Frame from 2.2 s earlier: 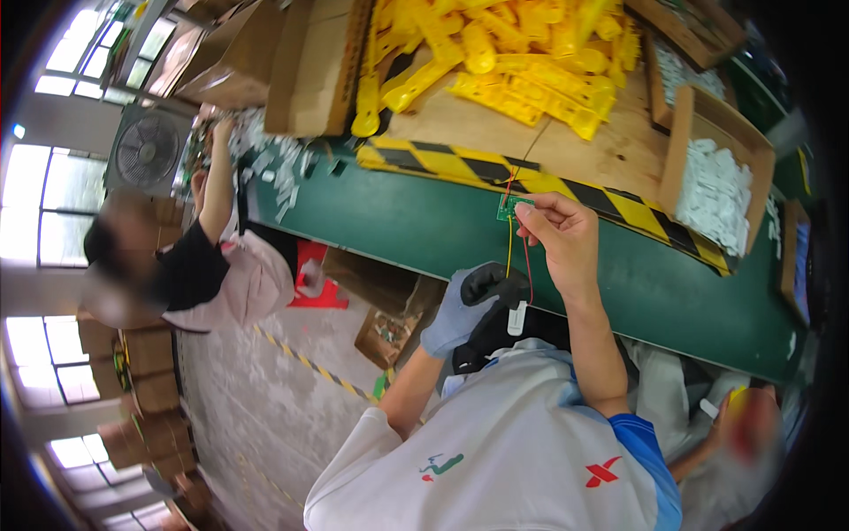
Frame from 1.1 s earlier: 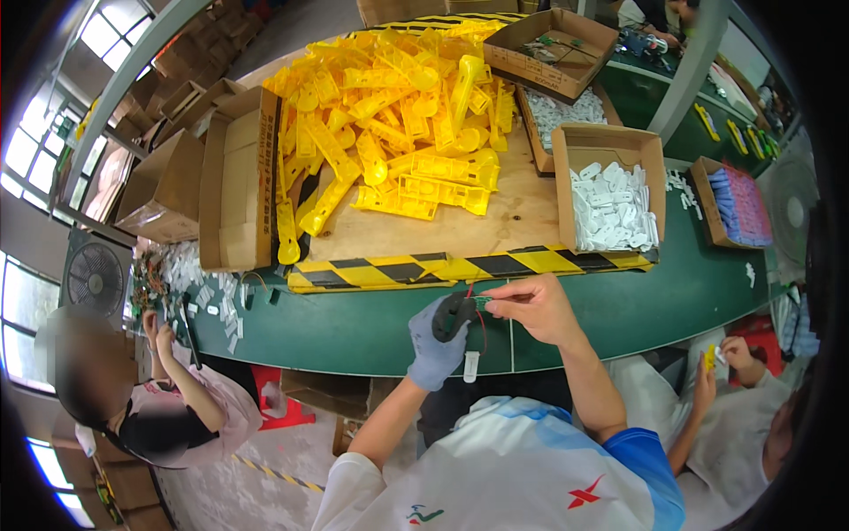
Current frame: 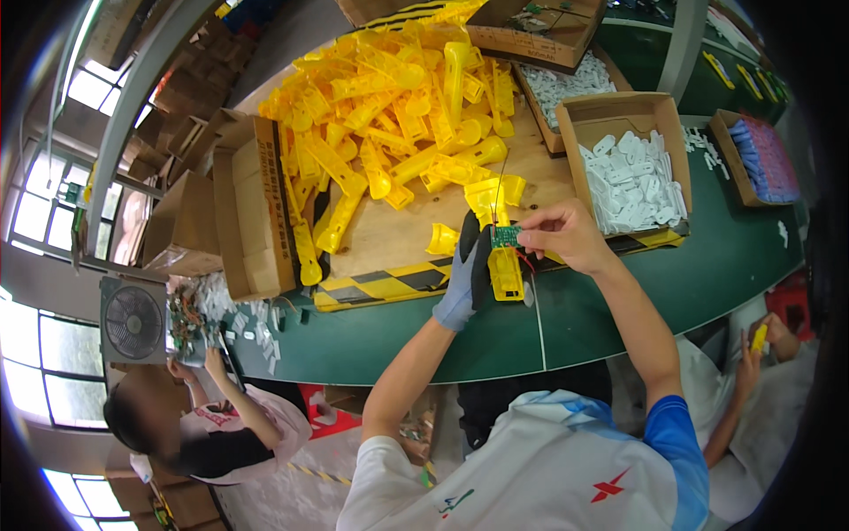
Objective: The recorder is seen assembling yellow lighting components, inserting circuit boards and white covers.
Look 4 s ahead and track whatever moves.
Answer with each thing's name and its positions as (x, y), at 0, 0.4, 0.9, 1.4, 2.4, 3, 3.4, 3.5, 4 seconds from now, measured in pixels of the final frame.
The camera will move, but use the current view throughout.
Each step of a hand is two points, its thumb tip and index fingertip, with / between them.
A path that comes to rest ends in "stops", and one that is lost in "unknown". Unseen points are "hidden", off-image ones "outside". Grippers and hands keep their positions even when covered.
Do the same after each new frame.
green circuit board with red and yellow wires: (505, 236) (507, 236) (510, 234) (507, 238) (512, 239) (501, 239) (496, 244) (498, 243) (489, 248)
yellow plastic housing half: (499, 246) (505, 250) (504, 252) (503, 255) (505, 258) (500, 259) (496, 262) (498, 262) (493, 268)
left hand: (489, 227)/(492, 209) (487, 236)/(495, 214) (490, 236)/(498, 220) (486, 239)/(500, 223) (496, 243)/(503, 233) (491, 245)/(493, 239) (485, 248)/(493, 241) (487, 250)/(494, 241) (478, 261)/(468, 243)
right hand: (522, 243)/(515, 235) (519, 237)/(516, 231) (523, 236)/(521, 229) (520, 240)/(518, 231) (522, 239)/(519, 232) (513, 242)/(515, 246) (510, 247)/(513, 247) (510, 245)/(509, 241) (504, 252)/(496, 237)

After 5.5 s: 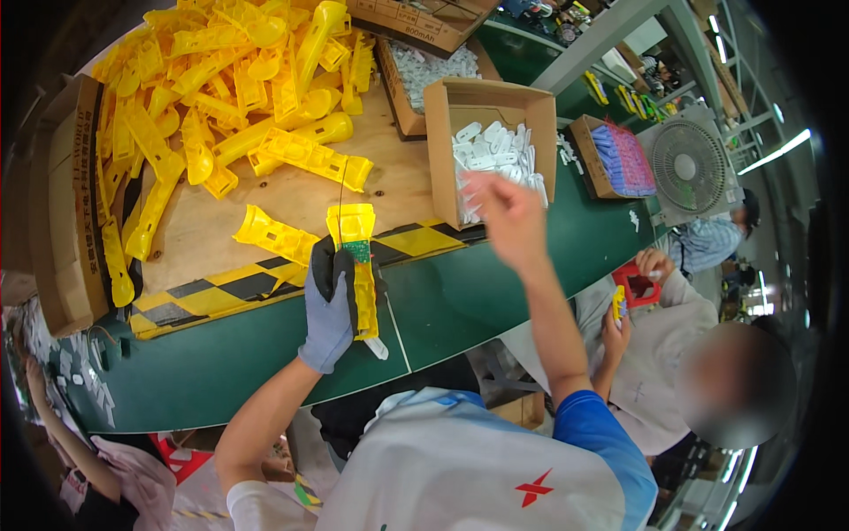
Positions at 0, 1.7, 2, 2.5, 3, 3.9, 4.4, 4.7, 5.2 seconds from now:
green circuit board with red and yellow wires: (357, 251) (382, 246) (392, 256) (395, 263) (398, 260) (394, 258) (396, 261) (395, 265) (406, 276)
yellow plastic housing half: (358, 272) (373, 271) (381, 277) (384, 285) (389, 285) (388, 283) (386, 283) (389, 284) (399, 285)
small white plastic cover: hidden (479, 351) (508, 293) (559, 164) (431, 237) (422, 236) (445, 237) (421, 251) (423, 274)
small white plastic cover: hidden (428, 372) (461, 308) (528, 150) hidden hidden hidden hidden hidden
left hand: (348, 261)/(350, 241) (361, 249)/(369, 248) (376, 256)/(382, 249) (374, 259)/(385, 258) (376, 263)/(388, 256) (380, 264)/(393, 259) (381, 273)/(381, 259) (385, 275)/(385, 261) (400, 289)/(390, 265)
right hand: (465, 190)/(455, 181) (461, 359)/(460, 357) (436, 371)/(430, 361) (516, 182)/(523, 166) (400, 264)/(405, 252) (394, 256)/(397, 247) (433, 246)/(434, 207) (403, 261)/(405, 244) (415, 281)/(413, 273)

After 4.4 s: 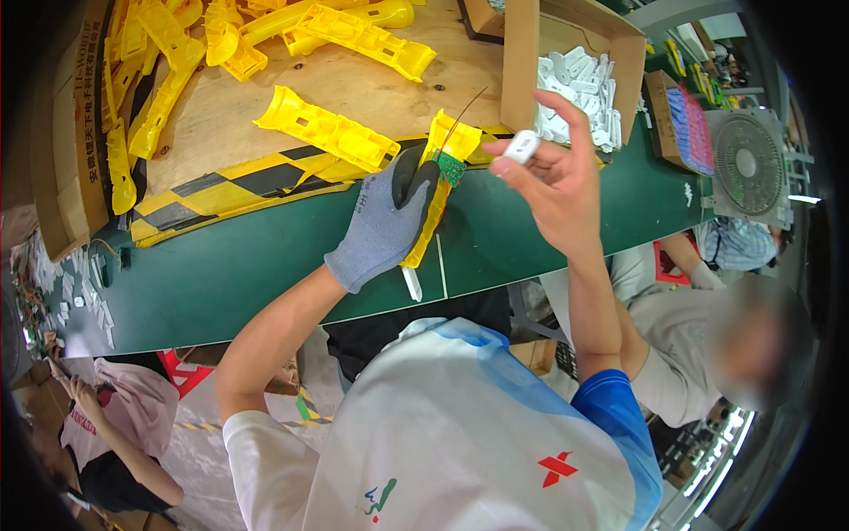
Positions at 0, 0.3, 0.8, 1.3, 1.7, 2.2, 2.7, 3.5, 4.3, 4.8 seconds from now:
green circuit board with red and yellow wires: (450, 169) (450, 172) (462, 187) (461, 194) (454, 191) (458, 186) (456, 188) stops
yellow plastic housing half: (434, 192) (438, 194) (451, 197) (450, 205) (443, 209) (444, 214) (441, 214) (443, 216) (444, 218) (439, 209)
small white plastic cover: (520, 147) (487, 159) (483, 188) (477, 186) (467, 181) (472, 188) (471, 186) (470, 184) (468, 188) (475, 175)
left hand: (431, 180)/(431, 164) (435, 182)/(436, 167) (451, 201)/(442, 172) (450, 209)/(445, 176) (442, 202)/(434, 183) (436, 200)/(438, 182) (432, 192)/(434, 171) (439, 195)/(435, 177) (443, 206)/(432, 173) (436, 189)/(435, 164)
right hand: (505, 155)/(510, 111) (463, 167)/(468, 148) (474, 194)/(471, 185) (472, 198)/(478, 180) (459, 193)/(469, 182) (467, 201)/(473, 184) (465, 198)/(474, 182) (460, 199)/(469, 184) (458, 205)/(467, 184) (462, 179)/(473, 167)

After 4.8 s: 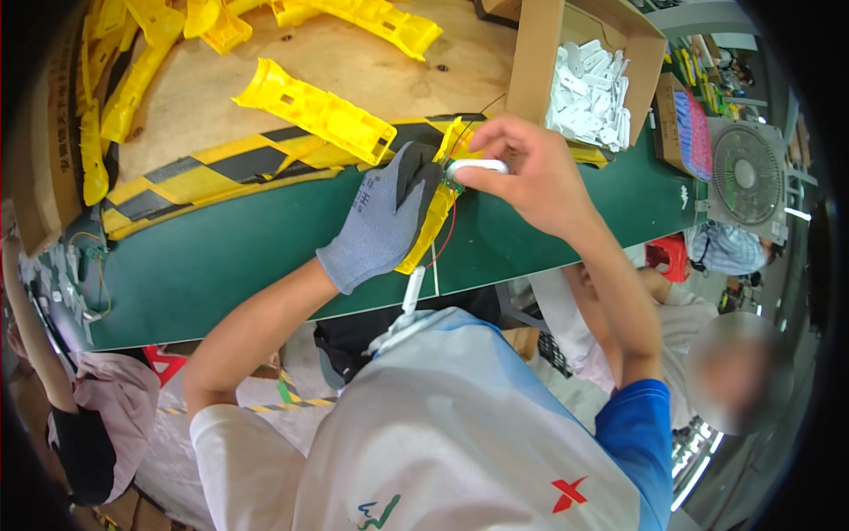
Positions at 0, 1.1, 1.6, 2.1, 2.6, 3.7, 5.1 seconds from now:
green circuit board with red and yellow wires: (450, 175) (422, 161) (422, 148) (420, 145) (415, 147) (504, 219) hidden
yellow plastic housing half: (435, 200) (416, 147) (418, 160) (417, 161) (413, 164) (499, 231) hidden
small white plastic cover: (478, 167) (489, 174) (461, 160) (443, 147) (434, 152) hidden hidden
green circuit board with red wires: (97, 249) (97, 249) (97, 249) (97, 249) (97, 249) (97, 249) (357, 163)
left hand: (433, 179)/(432, 150) (420, 175)/(412, 124) (422, 155)/(421, 125) (418, 154)/(391, 89) (413, 164)/(408, 128) (509, 262)/(493, 169) (327, 226)/(314, 167)
right hand: (464, 171)/(476, 157) (495, 169)/(474, 178) (456, 155)/(458, 160) (432, 164)/(441, 141) (426, 175)/(434, 134) (479, 251)/(516, 170) (391, 225)/(388, 179)

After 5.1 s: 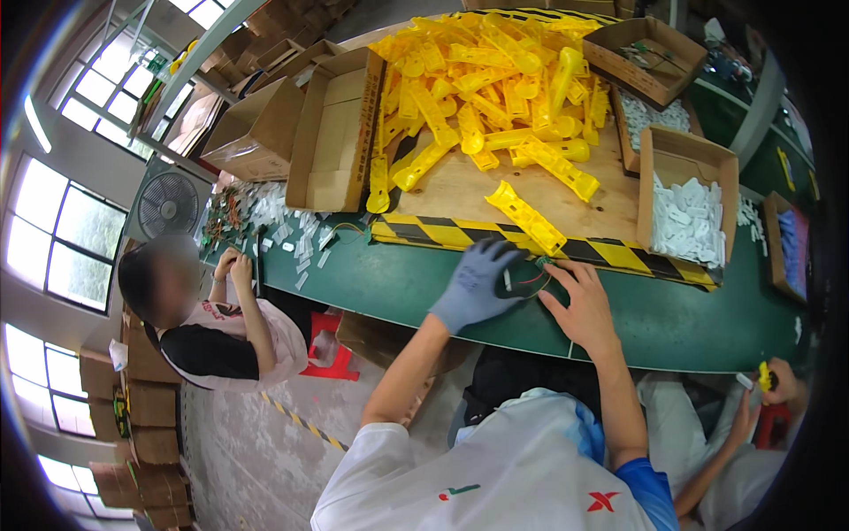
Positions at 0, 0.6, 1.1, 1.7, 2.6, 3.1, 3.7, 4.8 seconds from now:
green circuit board with red wires: (543, 264) (532, 278) (589, 261) (593, 263) (632, 263) (633, 209) (603, 147) (604, 152)
green circuit board with yellow wire: (329, 240) (349, 252) (516, 265) stops
yellow plastic housing half: (527, 219) (527, 219) (527, 219) (527, 219) (527, 219) (524, 185) (578, 123) (598, 149)
left hand: (514, 290)/(517, 250) (369, 259)/(358, 246) (492, 292)/(489, 260) (591, 281)/(592, 260) (549, 263)/(532, 226) (538, 212)/(519, 191) (572, 128)/(559, 89) (594, 140)/(593, 125)
right hand: (551, 294)/(555, 265) (538, 279)/(548, 268) (587, 263)/(593, 251) (600, 270)/(604, 258) (644, 279)/(648, 271) (638, 221)/(647, 213) (616, 153)/(618, 143) (616, 144)/(615, 137)

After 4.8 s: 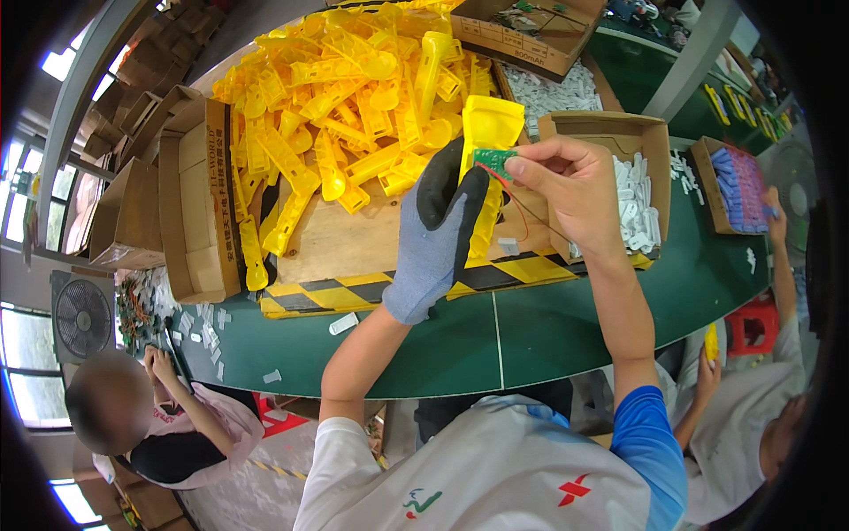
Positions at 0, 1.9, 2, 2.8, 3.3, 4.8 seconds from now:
green circuit board with red wires: (495, 163) (456, 199) (461, 207) (487, 257) stops
yellow plastic housing half: (486, 179) (460, 222) (464, 227) (485, 277) stops
small white plastic cover: hidden hidden hidden (520, 266) (515, 290) (499, 256)
left hand: (478, 173)/(475, 143) (469, 199)/(468, 186) (473, 209)/(471, 193) (481, 259)/(489, 235) (482, 267)/(489, 245) (482, 270)/(482, 248)
right hand: (510, 167)/(509, 154) (575, 190)/(578, 185) (608, 191)/(612, 185) (534, 272)/(531, 259) (519, 293)/(520, 286) (496, 279)/(495, 248)

